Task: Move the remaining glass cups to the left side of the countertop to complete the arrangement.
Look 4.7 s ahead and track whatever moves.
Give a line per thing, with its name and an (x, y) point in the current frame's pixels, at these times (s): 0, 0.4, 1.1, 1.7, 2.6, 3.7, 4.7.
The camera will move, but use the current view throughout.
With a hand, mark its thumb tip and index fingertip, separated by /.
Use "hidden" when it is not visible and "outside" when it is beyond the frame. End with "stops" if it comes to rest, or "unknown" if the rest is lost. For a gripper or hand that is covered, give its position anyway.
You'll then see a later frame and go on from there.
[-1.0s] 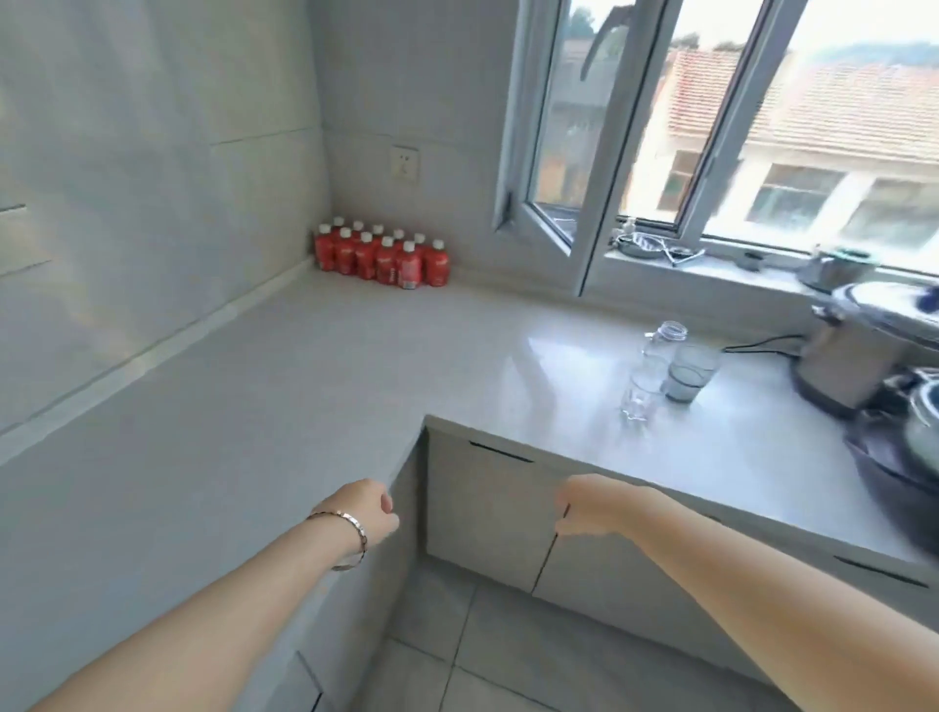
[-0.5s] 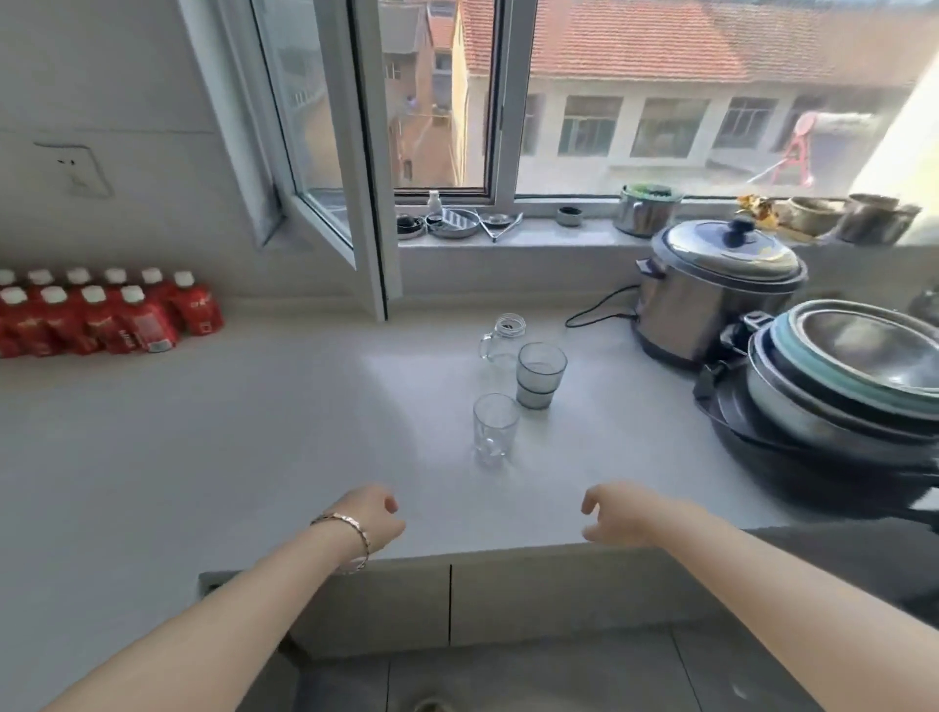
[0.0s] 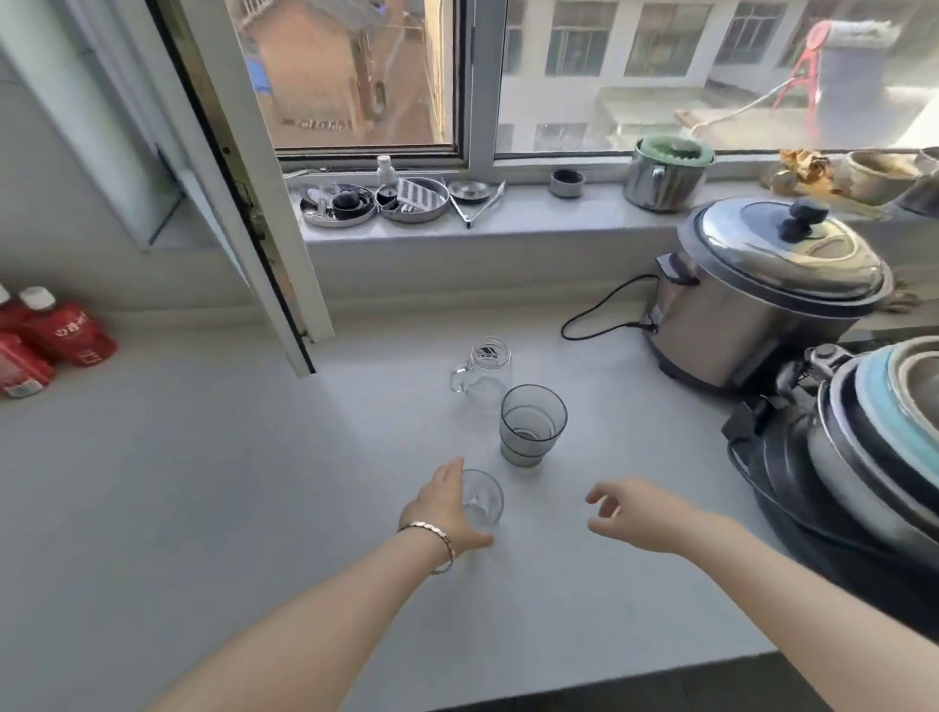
clear faceted glass mug: (478, 504) (459, 514) outside hidden hidden hidden hidden
smoky gray glass tumbler: (530, 426) (527, 418) (438, 574) hidden hidden hidden hidden
left hand: (493, 534)/(460, 453) (484, 518)/(437, 465) outside unknown
right hand: (586, 517)/(584, 499) (524, 418)/(524, 355) (450, 627)/(366, 556) unknown

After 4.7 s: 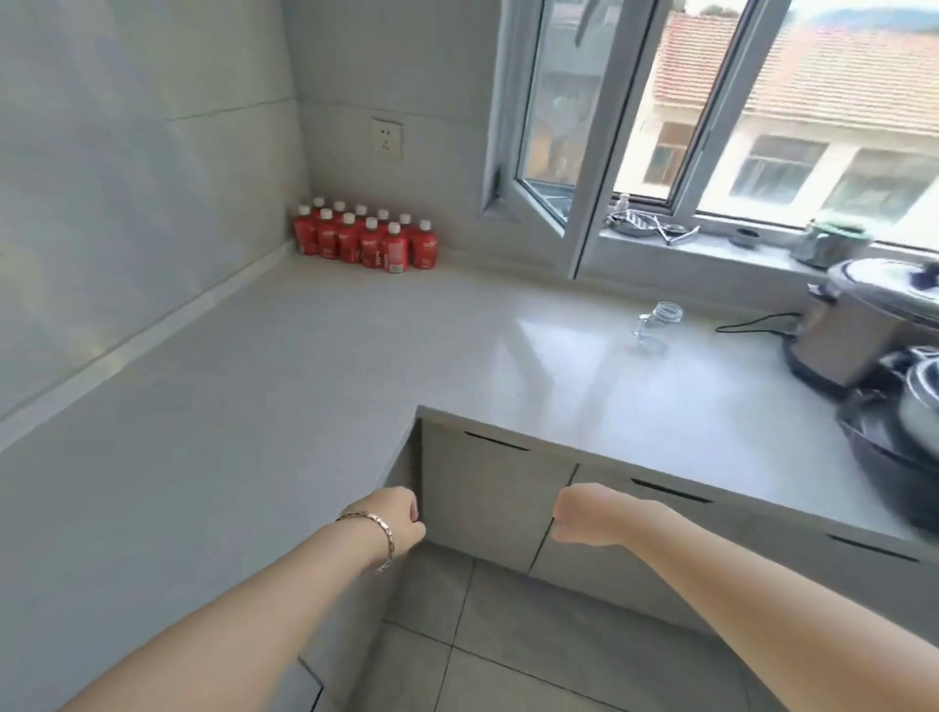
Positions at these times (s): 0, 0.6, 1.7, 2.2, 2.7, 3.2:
clear rounded glass mug: (660, 326) (660, 326) (655, 336) (509, 412) (233, 594) outside
left hand: (418, 523)/(416, 523) (573, 366)/(569, 372) (565, 372)/(572, 371) (438, 527)/(445, 529) outside outside
right hand: (561, 518)/(587, 531) (694, 395)/(695, 394) (654, 322)/(659, 312) (518, 409)/(495, 381) (222, 635)/(181, 582) outside

